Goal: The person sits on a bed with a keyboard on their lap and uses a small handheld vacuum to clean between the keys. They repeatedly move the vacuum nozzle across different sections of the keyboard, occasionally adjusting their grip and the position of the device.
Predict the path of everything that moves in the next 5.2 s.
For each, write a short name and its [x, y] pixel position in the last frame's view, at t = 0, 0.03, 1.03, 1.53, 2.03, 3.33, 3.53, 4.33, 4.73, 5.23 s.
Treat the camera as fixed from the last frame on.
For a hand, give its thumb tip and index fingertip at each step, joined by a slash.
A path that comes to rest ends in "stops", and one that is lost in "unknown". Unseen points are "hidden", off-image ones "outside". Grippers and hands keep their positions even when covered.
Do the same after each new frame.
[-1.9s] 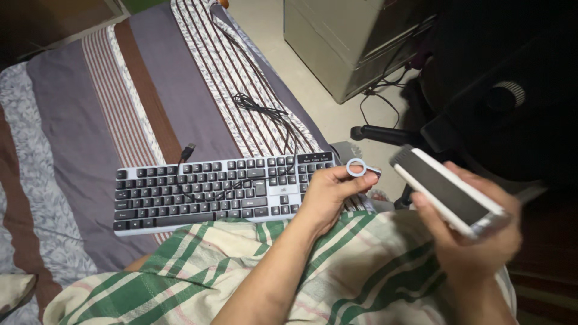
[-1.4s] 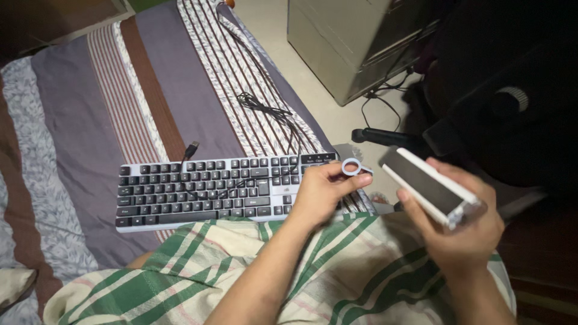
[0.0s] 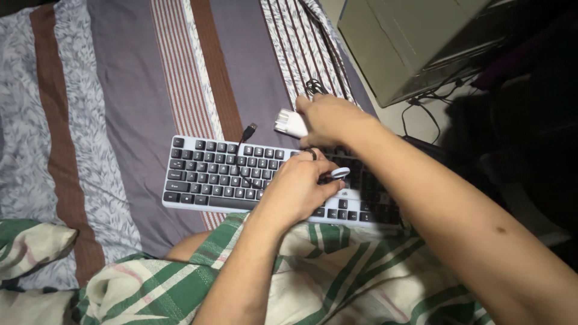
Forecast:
white handheld keyboard cleaning brush: [296, 125] [296, 124] [318, 126] stops
pale blue ring keycap puller: [338, 173] [337, 172] [392, 164] [421, 172] [416, 192] hidden hidden hidden hidden hidden
black keycap: hidden hidden [389, 174] [388, 169] [401, 177] [396, 194] [395, 193] [396, 195] [392, 192] [390, 191]
left hand: [342, 185]/[336, 168] [342, 185]/[336, 167] [392, 183]/[389, 169] [385, 174]/[385, 163] [395, 186]/[396, 170] [384, 185]/[388, 168] [385, 188]/[388, 171] [390, 198]/[385, 195] [389, 196]/[389, 192] [387, 194]/[386, 190]
right hand: [307, 142]/[303, 106] [308, 140]/[302, 105] [405, 163]/[403, 158] [441, 165]/[434, 161] [440, 190]/[437, 197] [394, 202]/[400, 189] [394, 199]/[400, 191] [394, 195]/[399, 188] [395, 192]/[410, 181] [391, 194]/[400, 194]

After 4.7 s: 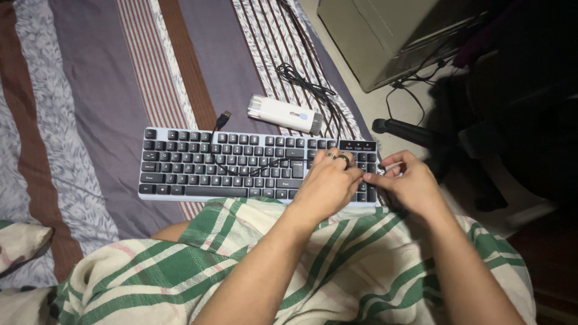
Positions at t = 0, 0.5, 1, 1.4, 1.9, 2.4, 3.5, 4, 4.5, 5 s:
pale blue ring keycap puller: hidden hidden hidden hidden hidden [394, 179] [371, 186] stops
left hand: [359, 182]/[359, 178] [357, 180]/[358, 176] [358, 180]/[359, 174] [356, 179]/[358, 173] [359, 185]/[358, 178] [362, 196]/[357, 190] [361, 197]/[355, 181] stops
right hand: [368, 177]/[384, 166] [364, 180]/[375, 179] [363, 180]/[377, 179] [362, 178]/[376, 178] [379, 171]/[380, 174] [389, 183]/[383, 168] [374, 190]/[376, 180] [369, 193]/[372, 185] [375, 195]/[374, 182] [371, 191]/[373, 179]

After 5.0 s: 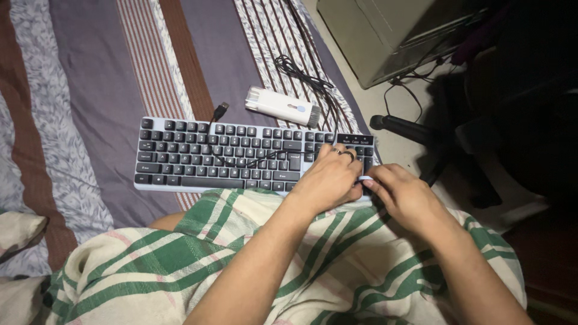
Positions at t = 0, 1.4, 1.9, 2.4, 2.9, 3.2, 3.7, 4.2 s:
white handheld keyboard cleaning brush: [283, 107] [283, 107] [283, 107] [268, 106] [275, 95] [388, 88] [381, 186] [407, 183]
pale blue ring keycap puller: [365, 179] [362, 162] hidden hidden hidden [342, 141] [344, 136] [347, 137]
left hand: [359, 188]/[353, 174] [364, 183]/[358, 166] [346, 171]/[336, 160] [345, 157]/[350, 130] [344, 168]/[352, 139] [336, 154]/[333, 140] [341, 149]/[335, 136] [343, 149]/[338, 135]
right hand: [369, 183]/[371, 172] [368, 163]/[373, 160] [344, 133]/[330, 115] [289, 131]/[282, 99] [286, 122]/[288, 86] [370, 111]/[391, 75] [362, 197]/[388, 173] [386, 190]/[421, 168]

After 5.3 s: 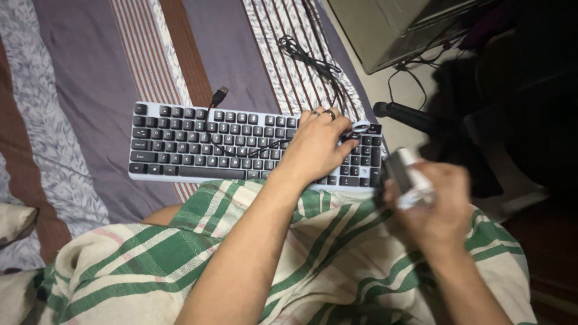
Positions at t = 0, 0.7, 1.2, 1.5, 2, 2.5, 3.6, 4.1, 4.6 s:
white handheld keyboard cleaning brush: [408, 179] [413, 180] [416, 179] [384, 185] [396, 184] [403, 180] [551, 192] outside [577, 207]
pale blue ring keycap puller: [359, 126] [362, 128] [362, 128] [361, 128] [362, 129] [365, 136] [419, 152] stops
left hand: [356, 144]/[349, 129] [357, 144]/[352, 129] [358, 145]/[351, 131] [358, 145]/[351, 129] [358, 146]/[350, 133] [359, 148]/[355, 133] [429, 164]/[430, 161] [427, 160]/[427, 161] [425, 159]/[423, 159]
right hand: [389, 182]/[417, 164] [391, 180]/[423, 165] [395, 178]/[427, 164] [364, 189]/[390, 170] [377, 188]/[408, 168] [381, 187]/[413, 166] [500, 199]/[544, 186] [514, 202]/outside [512, 202]/outside

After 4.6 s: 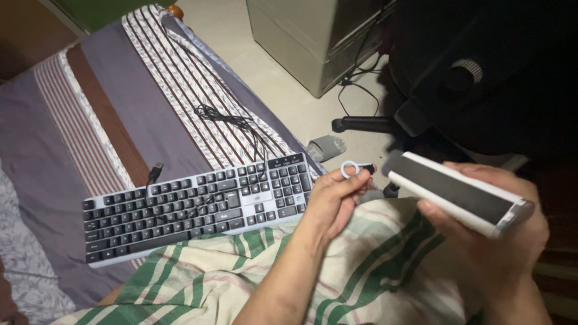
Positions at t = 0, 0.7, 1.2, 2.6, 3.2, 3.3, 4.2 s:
white handheld keyboard cleaning brush: [454, 193] [436, 197] [444, 206] [440, 188] [438, 188] [448, 185] [429, 184]
right hand: [422, 198]/[475, 168] [409, 208]/[448, 178] [417, 216]/[456, 185] [413, 197]/[455, 173] [407, 193]/[439, 174] [416, 192]/[455, 173] [410, 197]/[443, 171]

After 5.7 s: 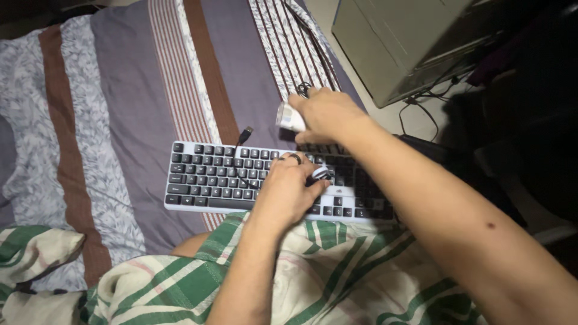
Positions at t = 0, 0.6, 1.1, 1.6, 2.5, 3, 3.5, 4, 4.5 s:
white handheld keyboard cleaning brush: [293, 118] [299, 128] stops
pale blue ring keycap puller: [319, 173] [323, 177] [355, 177] [380, 168] [398, 178] [413, 185] [428, 191] [409, 195] hidden
black keycap: hidden hidden [343, 185] [369, 177] [367, 173] [381, 186] [388, 188] [379, 198] [380, 197]
left hand: [327, 184]/[317, 175] [328, 185]/[323, 170] [353, 197]/[349, 182] [374, 187]/[370, 175] [370, 179]/[366, 174] [381, 195]/[380, 181] [391, 197]/[391, 180] [371, 193]/[375, 178] [379, 206]/[381, 194]
right hand: [302, 143]/[299, 107] [312, 133]/[308, 114] [362, 182]/[360, 173] [386, 173]/[384, 164] [411, 177]/[403, 170] [401, 190]/[392, 190] [397, 190]/[392, 187] [386, 201]/[385, 196] [386, 201]/[388, 195]

